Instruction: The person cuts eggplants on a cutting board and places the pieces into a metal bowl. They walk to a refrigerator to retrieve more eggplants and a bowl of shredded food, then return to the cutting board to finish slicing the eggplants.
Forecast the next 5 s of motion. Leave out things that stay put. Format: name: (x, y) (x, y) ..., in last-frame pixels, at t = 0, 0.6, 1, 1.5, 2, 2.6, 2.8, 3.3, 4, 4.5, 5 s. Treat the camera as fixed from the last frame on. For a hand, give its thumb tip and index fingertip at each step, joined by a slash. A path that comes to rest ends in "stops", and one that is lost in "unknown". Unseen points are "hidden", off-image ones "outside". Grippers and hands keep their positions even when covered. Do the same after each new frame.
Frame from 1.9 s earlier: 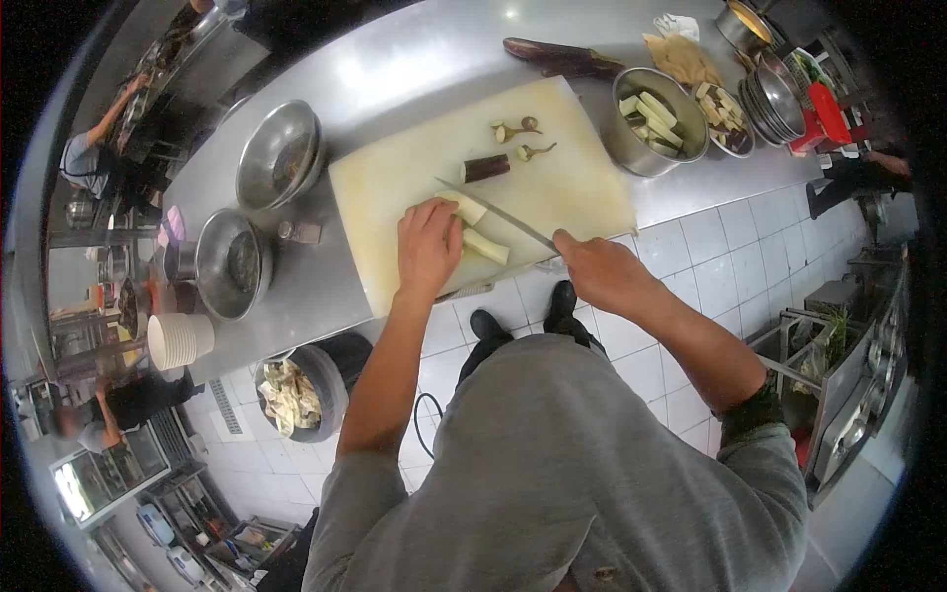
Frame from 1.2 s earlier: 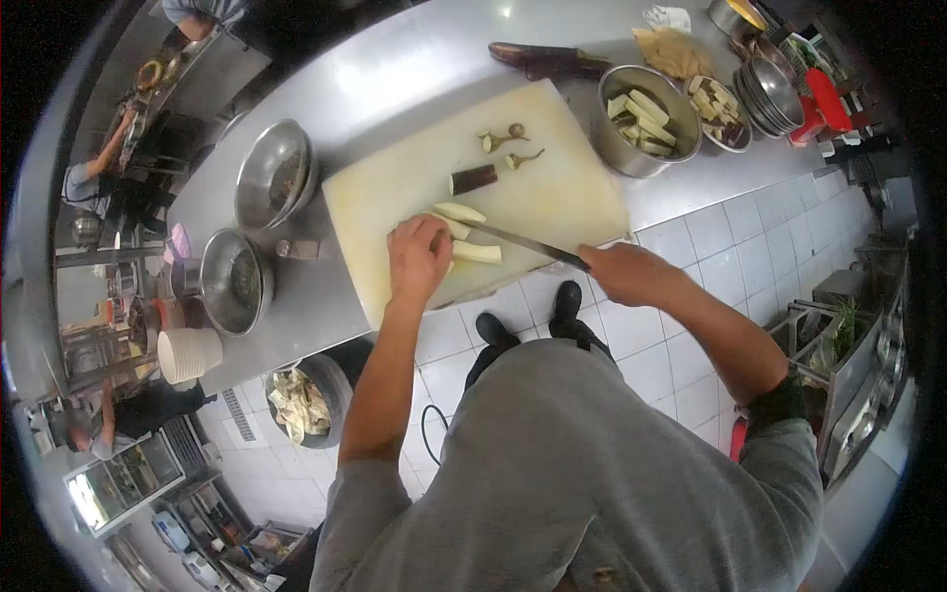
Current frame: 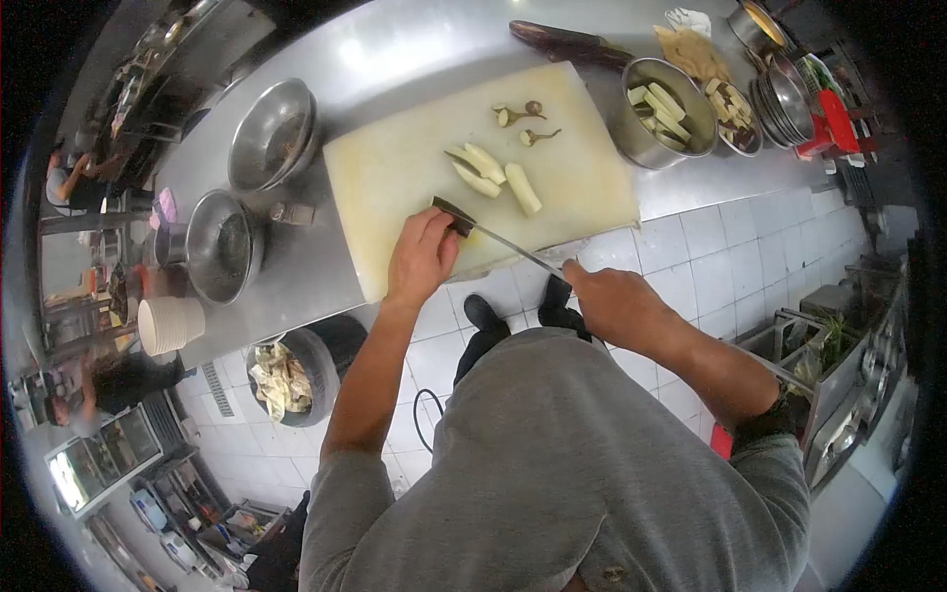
large knife with orange handle: (527, 255) (522, 246) (505, 263) (506, 227) (522, 238) (573, 242) (591, 254) (509, 248) (744, 215) (754, 212) (757, 228)
long purple eggplant: (552, 36) (552, 36) (552, 36) (552, 36) (552, 36) (552, 36) (552, 36) (552, 36) (552, 36) (552, 36) (576, 27)
bunch of pale eggplant strips: (488, 173) (488, 173) (488, 173) (488, 173) (488, 173) (488, 173) (489, 174) (461, 173) (660, 115) stops
left hand: (450, 236)/(448, 218) (442, 252)/(440, 233) (443, 252)/(440, 234) (438, 228)/(434, 212) (442, 215)/(445, 207) (435, 225)/(424, 202) (496, 186)/(444, 155) (477, 173)/(458, 154) (601, 111)/(601, 99) (675, 94)/(668, 73) (566, 43)/(557, 20)
right hand: (591, 299)/(582, 280) (568, 276)/(561, 262) (558, 298)/(548, 282) (554, 264)/(550, 250) (578, 275)/(567, 257) (615, 283)/(613, 279) (608, 299)/(598, 282) (514, 269)/(508, 265) (748, 251)/(742, 239) (757, 253)/(749, 239) (761, 281)/(751, 270)

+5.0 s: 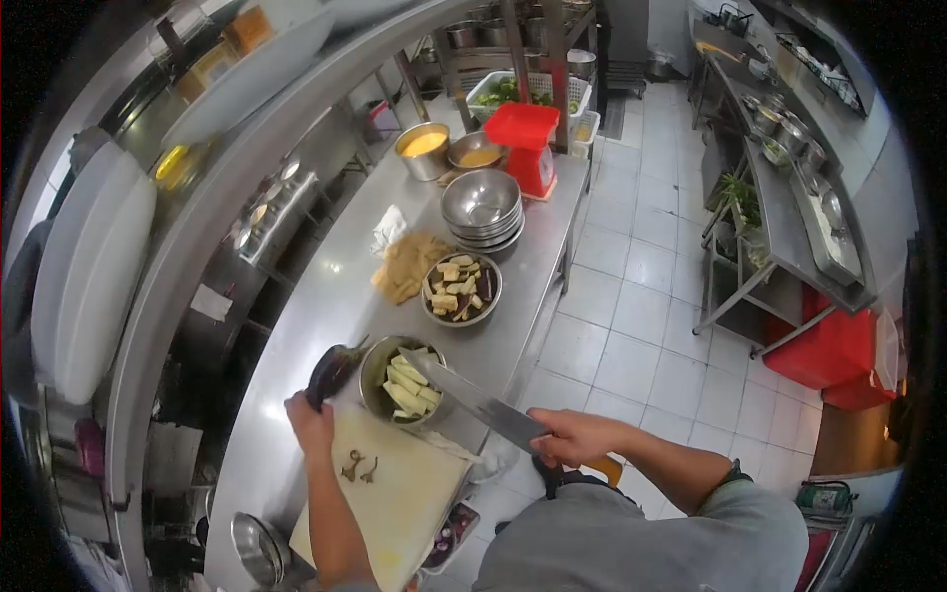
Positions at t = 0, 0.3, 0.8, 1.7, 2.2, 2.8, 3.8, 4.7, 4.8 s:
large knife with orange handle: (496, 414) (449, 462) (409, 518) (389, 518) (388, 533) (375, 522) (395, 570) (382, 570) (392, 578)
long purple eggplant: (323, 376) (343, 539) (368, 539) (343, 560) (356, 558) (353, 556) (356, 577) (364, 584) (364, 584)
left hand: (323, 405)/(306, 396) (354, 547)/(328, 548) (377, 545)/(364, 537) (326, 556)/(319, 563) (354, 578)/(348, 570) (356, 574)/(345, 566) (373, 584)/(357, 577) (380, 591)/(365, 585) (379, 589)/(365, 583)
right hand: (534, 445)/(529, 438) (495, 488)/(489, 479) (466, 535)/(448, 520) (428, 520)/(423, 513) (435, 528)/(425, 521) (411, 524)/(409, 517) (434, 568)/(424, 558) (421, 567)/(415, 559) (430, 573)/(420, 567)

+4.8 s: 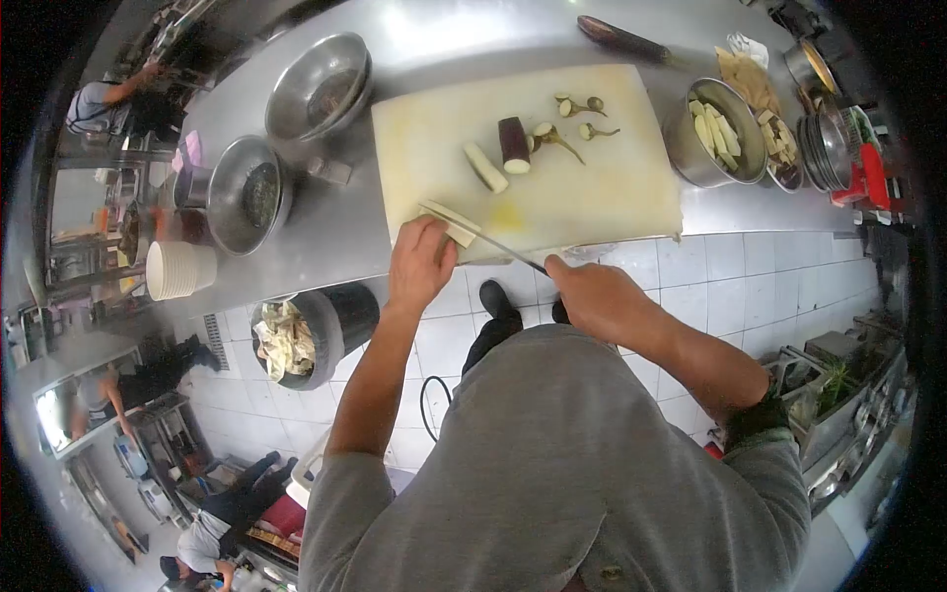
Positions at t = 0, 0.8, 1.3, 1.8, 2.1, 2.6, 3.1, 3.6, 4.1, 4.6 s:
large knife with orange handle: (509, 252) (550, 200) (556, 234) (570, 215) (613, 282) (512, 280) (740, 232) (744, 277) (588, 223) (543, 198)
thick purple eggplant section: (513, 145) (513, 145) (513, 145) (513, 145) (513, 145) (513, 145) (513, 145) (525, 153) (529, 183) (528, 178)
handful of cut eggplant strips: hidden hidden (493, 188) (496, 196) (479, 211) (452, 217) (703, 105) (715, 131) stops
left hand: (448, 245)/(445, 225) (459, 191)/(469, 172) (489, 204)/(493, 188) (490, 201)/(495, 176) (493, 220)/(491, 186) (450, 196)/(435, 189) (735, 106)/(716, 93) (492, 144)/(513, 129) (512, 203)/(515, 182) (514, 197)/(516, 179)
right hand: (571, 291)/(562, 273) (588, 247)/(590, 236) (606, 288)/(599, 265) (601, 254)/(597, 235) (632, 326)/(622, 322) (521, 298)/(510, 291) (747, 258)/(732, 250) (759, 326)/(745, 313) (648, 275)/(637, 250) (600, 244)/(591, 227)

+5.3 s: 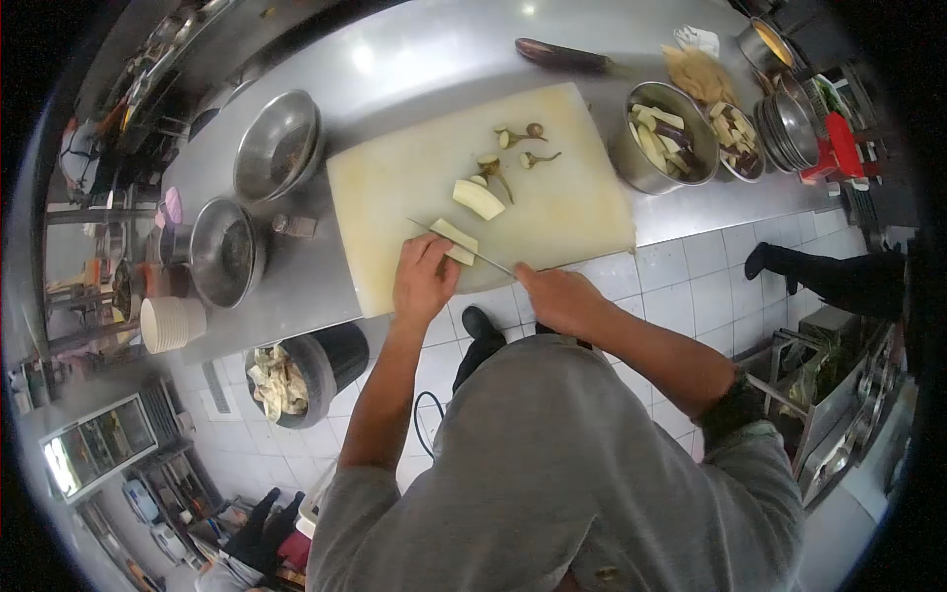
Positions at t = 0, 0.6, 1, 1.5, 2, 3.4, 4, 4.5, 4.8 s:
large knife with orange handle: (482, 258) (535, 233) (575, 257) (547, 304) (629, 250) (547, 220) (537, 248) (527, 220) (531, 238)
long purple eggplant with green stem: (562, 56) (562, 56) (562, 56) (562, 56) (562, 56) (472, 139) (454, 225) (412, 242) (437, 234)
thick purple eggplant section: (454, 241) (480, 202) (487, 209) (455, 244) (603, 121) (660, 135) stops
left hand: (448, 261)/(448, 245) (478, 218)/(476, 208) (479, 214)/(479, 200) (470, 254)/(451, 228) (635, 141)/(611, 101) (470, 161)/(469, 128) (450, 243)/(444, 224) (420, 238)/(383, 213) (450, 238)/(429, 211)
right hand: (545, 299)/(537, 281) (593, 277)/(582, 260) (632, 298)/(626, 284) (569, 340)/(558, 335) (638, 303)/(628, 287) (585, 261)/(572, 243) (586, 293)/(581, 273) (572, 259)/(571, 248) (587, 278)/(584, 267)

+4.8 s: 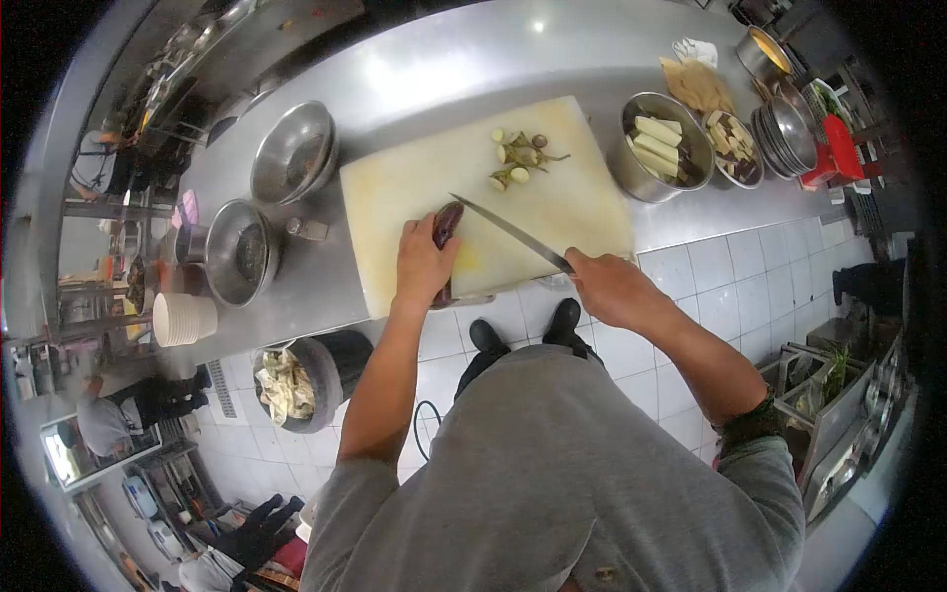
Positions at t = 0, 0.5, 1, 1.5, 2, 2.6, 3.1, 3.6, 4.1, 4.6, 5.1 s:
large knife with orange handle: (530, 241) (515, 214) (513, 270) (494, 264) (517, 249) (478, 252) (497, 276) (565, 274) (512, 238) (584, 267) (610, 313)
long purple eggplant with green stem: (442, 240) (440, 237) (440, 233) (438, 228) (441, 240) (441, 234) (436, 251) (430, 254) (446, 253) stops
left hand: (455, 242)/(435, 217) (437, 259)/(420, 232) (444, 258)/(427, 246) (437, 256)/(425, 250) (444, 260)/(446, 243) (444, 254)/(443, 240) (440, 275)/(437, 258) (432, 279)/(431, 267) (451, 231)/(452, 227) (449, 234)/(451, 228) (397, 256)/(406, 218)
right hand: (583, 279)/(581, 269) (556, 246)/(553, 237) (574, 311)/(562, 282) (541, 294)/(534, 277) (570, 286)/(570, 276) (536, 286)/(530, 273) (558, 306)/(550, 291) (623, 310)/(619, 295) (573, 265)/(563, 253) (639, 294)/(637, 286) (644, 350)/(646, 359)

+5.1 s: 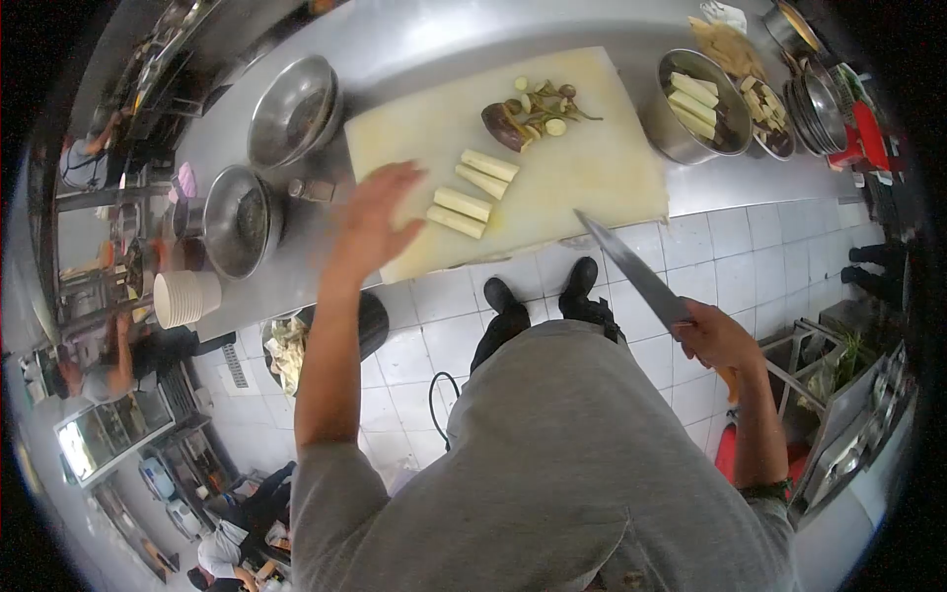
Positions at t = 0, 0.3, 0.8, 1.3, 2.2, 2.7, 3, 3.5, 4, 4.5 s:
large knife with orange handle: (645, 281) (620, 283) (629, 273) (630, 256) (568, 197) (528, 178) (602, 237) (536, 201) (619, 278) (618, 218)
four eggplant strips: (472, 192) (494, 177) (233, 365) hidden hidden hidden hidden hidden hidden hidden
curved eggplant end piece: (503, 126) (503, 126) (503, 126) (506, 136) (494, 148) (495, 148) (477, 165) (478, 166) (475, 169) (496, 172)
left hand: (412, 216)/(422, 173) (483, 192)/(498, 165) (239, 352)/(232, 358) (486, 146)/(514, 129) (497, 172)/(497, 146) (490, 174)/(491, 148) (476, 191)/(475, 169) (477, 192)/(476, 171) (461, 202)/(463, 186) (505, 142)/(512, 130)
right hand: (680, 323)/(681, 332) (649, 329)/(643, 320) (652, 303)/(646, 296) (645, 302)/(641, 297) (628, 260)/(616, 227) (577, 225)/(571, 207) (646, 286)/(646, 270) (594, 252)/(585, 232) (669, 325)/(668, 315) (655, 275)/(657, 260)

